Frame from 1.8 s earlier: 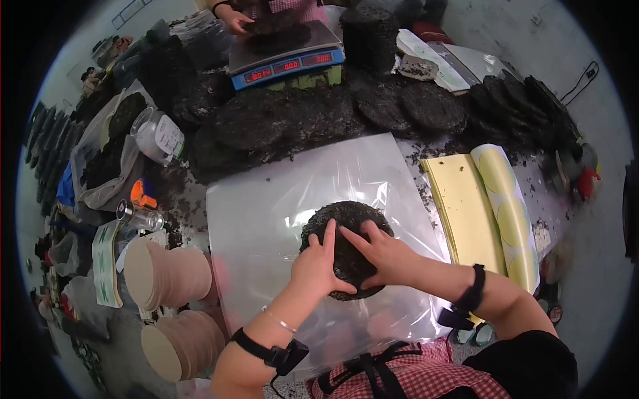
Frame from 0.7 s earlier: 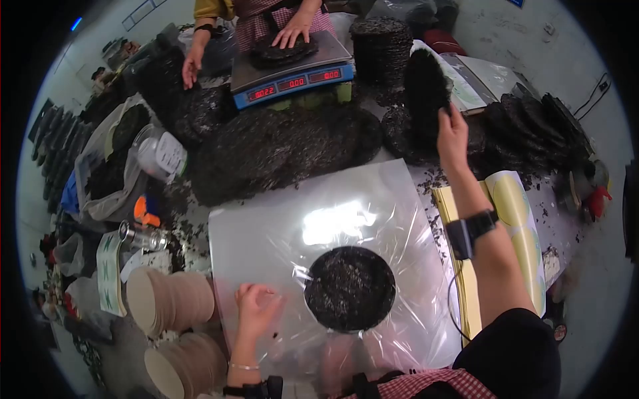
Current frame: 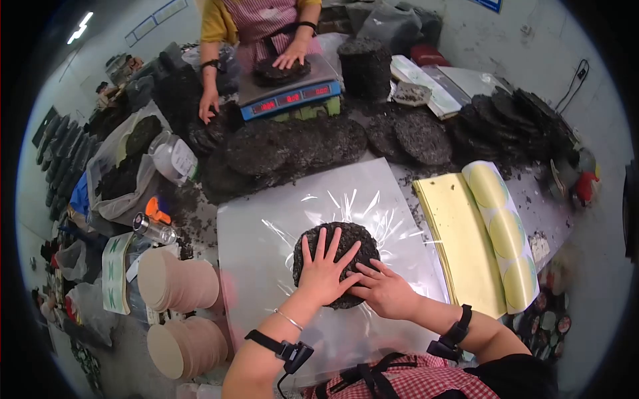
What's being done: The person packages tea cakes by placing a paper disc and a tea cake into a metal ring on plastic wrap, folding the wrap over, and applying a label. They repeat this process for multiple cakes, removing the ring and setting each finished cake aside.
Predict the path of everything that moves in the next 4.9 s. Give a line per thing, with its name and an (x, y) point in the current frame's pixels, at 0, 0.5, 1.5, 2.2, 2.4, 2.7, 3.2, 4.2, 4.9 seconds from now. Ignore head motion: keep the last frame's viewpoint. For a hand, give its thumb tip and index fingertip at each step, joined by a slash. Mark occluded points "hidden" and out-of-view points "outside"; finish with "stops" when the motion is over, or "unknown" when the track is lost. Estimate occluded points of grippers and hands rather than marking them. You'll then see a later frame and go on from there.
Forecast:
clear plastic wrap sheet: (334, 264) (334, 264) (336, 260) (341, 251) (339, 255) (335, 268) (341, 281) (315, 261) (315, 263)
left hand: (359, 274)/(359, 241) (359, 271)/(355, 243) outside/(394, 380) (348, 286)/(340, 269) (334, 263)/(325, 265) (335, 288)/(334, 277) (333, 282)/(339, 273) (340, 272)/(335, 245) (343, 270)/(344, 252)
right hand: (367, 298)/(348, 287) (347, 303)/(354, 295) (359, 328)/(353, 305) (368, 252)/(387, 232) (369, 253)/(361, 231) (338, 276)/(334, 255) (342, 277)/(344, 250) (506, 318)/(531, 306) (482, 320)/(482, 319)

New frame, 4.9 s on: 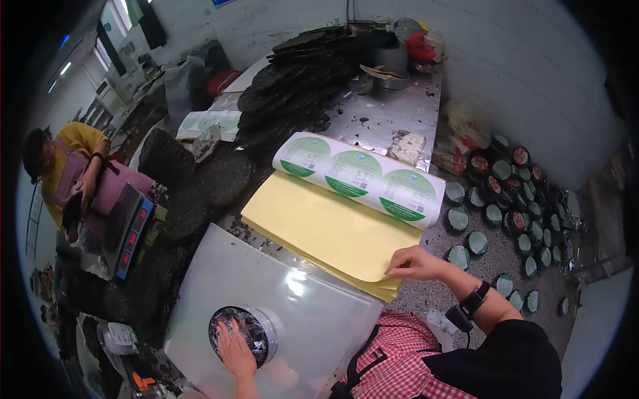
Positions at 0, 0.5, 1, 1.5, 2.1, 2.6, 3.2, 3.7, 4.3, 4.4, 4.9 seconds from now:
yellow-backed label sheet: (329, 229) (345, 203) (353, 174) (353, 174) (353, 174) (353, 174) hidden hidden hidden hidden hidden
yellow-backed label sheet: hidden (304, 261) (304, 261) (303, 246) (305, 244) (327, 214) (343, 193) (343, 176) (343, 176) (343, 176) hidden
yellow-backed label sheet: hidden hidden hidden hidden hidden (319, 240) (319, 240) (326, 229) (334, 215) (334, 209) (342, 185)
right hand: (393, 272)/(393, 268) (427, 210)/(429, 210) (390, 247)/(387, 226) (386, 289)/(389, 277) (392, 294)/(388, 282) (428, 228)/(428, 230) (438, 206)/(443, 209) (381, 282)/(379, 269) (404, 247)/(413, 238) (406, 240)/(418, 229) (401, 212)/(397, 215)

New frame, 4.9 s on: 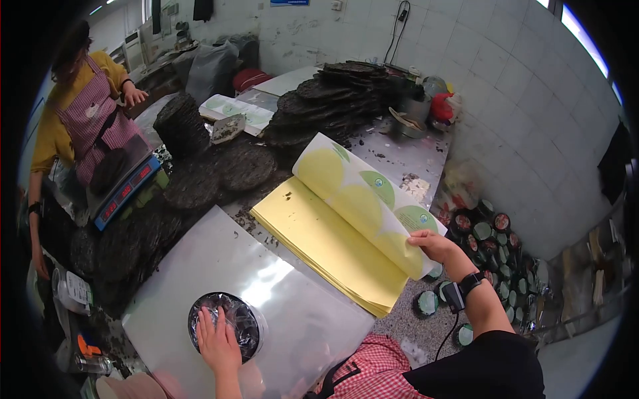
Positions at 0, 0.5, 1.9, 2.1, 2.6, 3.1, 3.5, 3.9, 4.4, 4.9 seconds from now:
yellow-backed label sheet: (327, 244) (327, 244) (326, 230) (347, 219) (367, 201) (371, 193) (371, 193) hidden hidden hidden
yellow-backed label sheet: hidden hidden hidden (328, 234) (328, 234) (333, 238) (355, 211) (374, 193) (372, 196) (365, 200)
right hand: (408, 239)/(403, 242) (396, 251)/(397, 248) (380, 282)/(387, 278) (391, 261)/(390, 260) (420, 208)/(428, 192) (376, 294)/(377, 288) (411, 247)/(422, 246) (387, 255)/(383, 247) (383, 214)/(391, 201) unknown

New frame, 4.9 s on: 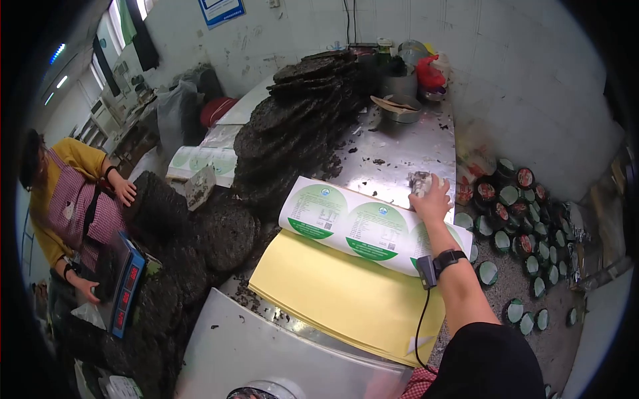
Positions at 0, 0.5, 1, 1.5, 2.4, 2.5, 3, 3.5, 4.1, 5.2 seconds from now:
dark round tea cake: (256, 394) (256, 394) (256, 394) (256, 394) (256, 394) (256, 394) (256, 394) outside (532, 234) hidden
metal ring: (266, 391) (266, 391) (266, 391) (266, 391) (266, 391) (266, 391) (266, 391) outside (460, 377) outside
clear plastic wrap sheet: outside outside outside outside outside outside outside outside (532, 234) hidden
round green and white label: (439, 246) (439, 246) (435, 247) (436, 238) outside outside outside outside hidden hidden

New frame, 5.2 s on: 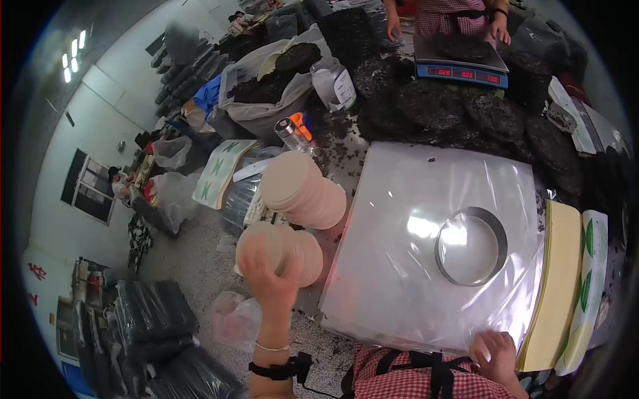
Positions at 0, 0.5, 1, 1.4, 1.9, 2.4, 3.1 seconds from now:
dark round tea cake: (549, 145) (538, 164) (521, 189) (500, 216) (465, 250) (461, 256) hidden
dark round tea cake: hidden hidden hidden (551, 147) (551, 147) (551, 147) (483, 242)

